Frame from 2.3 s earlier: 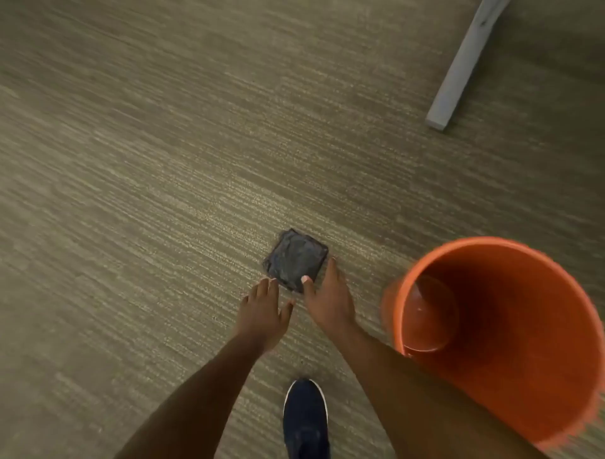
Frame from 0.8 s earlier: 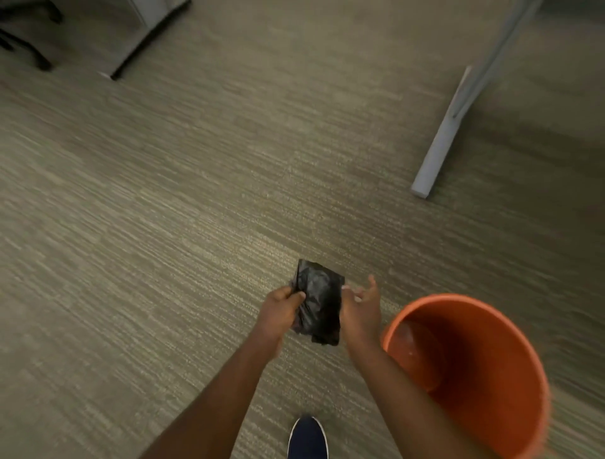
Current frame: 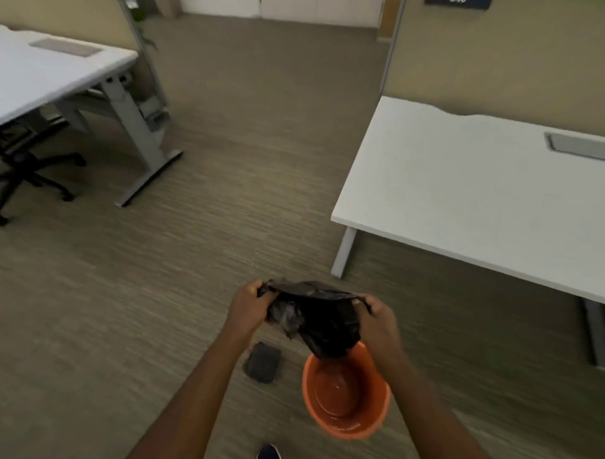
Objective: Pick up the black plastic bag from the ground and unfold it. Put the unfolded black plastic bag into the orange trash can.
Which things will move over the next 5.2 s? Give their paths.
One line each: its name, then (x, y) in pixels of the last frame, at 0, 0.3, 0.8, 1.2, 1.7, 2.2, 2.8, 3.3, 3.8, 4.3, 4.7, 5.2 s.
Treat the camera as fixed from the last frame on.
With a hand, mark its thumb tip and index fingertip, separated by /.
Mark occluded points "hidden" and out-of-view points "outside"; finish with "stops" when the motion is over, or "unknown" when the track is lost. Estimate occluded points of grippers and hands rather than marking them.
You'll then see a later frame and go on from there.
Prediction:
black plastic bag: (318, 314) (350, 306) (355, 290) (350, 272) (377, 316) (381, 298) (383, 305) (386, 266) (388, 325) (390, 343) (381, 333) (397, 370)
left hand: (276, 291)/(278, 289) (290, 263)/(284, 270) (322, 206)/(328, 209) (378, 186)/(359, 194) (420, 195)/(371, 220) (284, 229)/(289, 221) (391, 239)/(388, 250) (305, 268)/(306, 276) (370, 298)/(325, 226) (315, 257)/(328, 259) (337, 316)/(335, 312) (323, 316)/(329, 316)
right hand: (355, 302)/(346, 302) (397, 291)/(397, 303) (437, 264)/(427, 258) (411, 254)/(407, 221) (389, 255)/(373, 259) (432, 246)/(415, 241) (393, 257)/(382, 260) (461, 266)/(460, 258) (430, 274)/(418, 271) (459, 339)/(459, 336) (452, 366)/(439, 361) (472, 352)/(456, 341)

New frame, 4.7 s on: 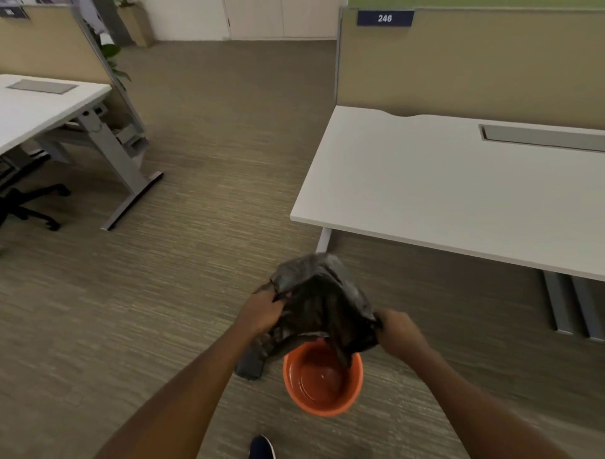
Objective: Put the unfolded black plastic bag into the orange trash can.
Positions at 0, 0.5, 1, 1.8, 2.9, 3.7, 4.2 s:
black plastic bag: (318, 305) (332, 334) (328, 359) (324, 355) (323, 357) (323, 366) (323, 375)
left hand: (282, 295)/(283, 294) (272, 298)/(280, 298) (270, 329)/(276, 331) (289, 334)/(285, 343) (289, 347)/(290, 353) (285, 388)/(284, 387) (290, 413)/(294, 410)
right hand: (380, 326)/(372, 325) (397, 314)/(384, 306) (382, 344)/(374, 338) (363, 348)/(358, 352) (356, 349)/(356, 363) (354, 403)/(356, 403) (344, 420)/(343, 419)

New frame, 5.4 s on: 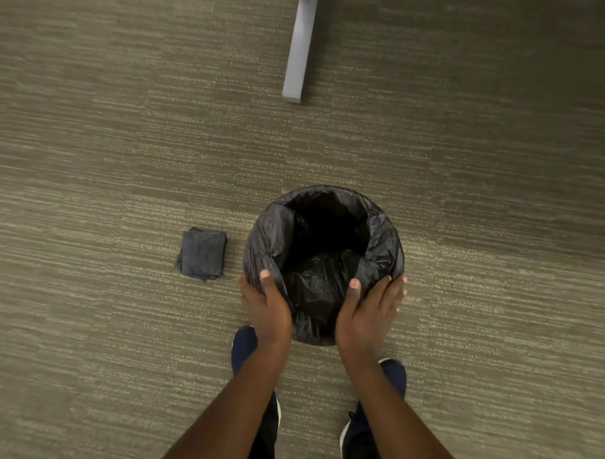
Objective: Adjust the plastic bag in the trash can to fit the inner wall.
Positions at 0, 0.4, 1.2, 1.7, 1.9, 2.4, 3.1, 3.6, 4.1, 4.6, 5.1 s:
black plastic bag: (323, 263) (322, 264) (323, 266) (320, 266) (320, 267) (322, 264) (318, 266) (324, 265) (322, 253) (324, 268) (338, 250)
orange trash can: (323, 269) (323, 269) (323, 269) (323, 269) (323, 269) (323, 269) (318, 269) (324, 268) (322, 266) (325, 272) (338, 256)
left hand: (263, 271)/(249, 273) (247, 259)/(249, 259) (249, 228)/(257, 239) (263, 198)/(264, 213) (272, 194)/(275, 220) (246, 223)/(247, 229) (228, 272)/(252, 271) (240, 278)/(252, 275) (223, 267)/(237, 261) (245, 241)/(257, 243) (247, 212)/(254, 222)
right hand: (357, 282)/(390, 278) (380, 274)/(406, 273) (388, 219)/(386, 226) (350, 183)/(366, 183) (317, 178)/(330, 190) (367, 193)/(391, 190) (368, 244)/(389, 219) (307, 302)/(325, 294) (302, 266)/(313, 266) (387, 244)/(378, 260) (413, 243)/(410, 246)

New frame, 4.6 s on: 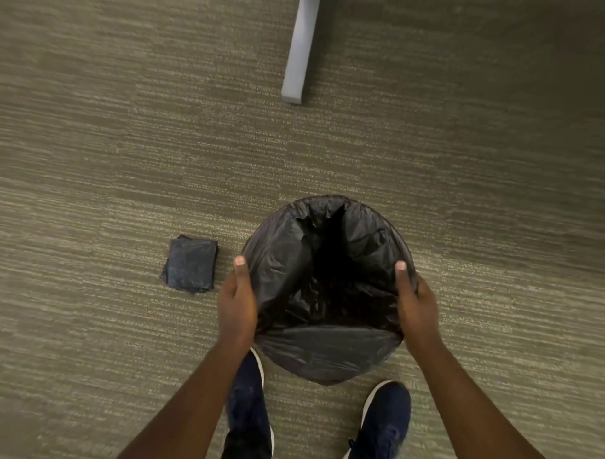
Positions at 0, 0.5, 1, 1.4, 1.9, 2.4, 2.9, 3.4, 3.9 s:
black plastic bag: (328, 288) (350, 273) (431, 197) (484, 172) (436, 146) (405, 123) (405, 91) (400, 53) (397, 21)
orange trash can: (328, 291) (347, 277) (417, 207) (463, 185) (425, 166) (400, 137) (401, 104) (397, 66) (390, 40)
left hand: (240, 257)/(252, 257) (243, 229)/(251, 238) (317, 313)/(328, 307) (353, 267)/(370, 251) (364, 154)/(354, 173) (354, 166)/(348, 161) (365, 141)/(361, 139) (362, 100)/(355, 96) (360, 63)/(350, 65)
right hand: (400, 263)/(387, 279) (434, 265)/(429, 268) (565, 230)/(540, 237) outside/(597, 230) (519, 196)/(512, 208) (458, 162)/(456, 165) (450, 127)/(448, 137) (438, 93)/(436, 104) (434, 56)/(429, 70)

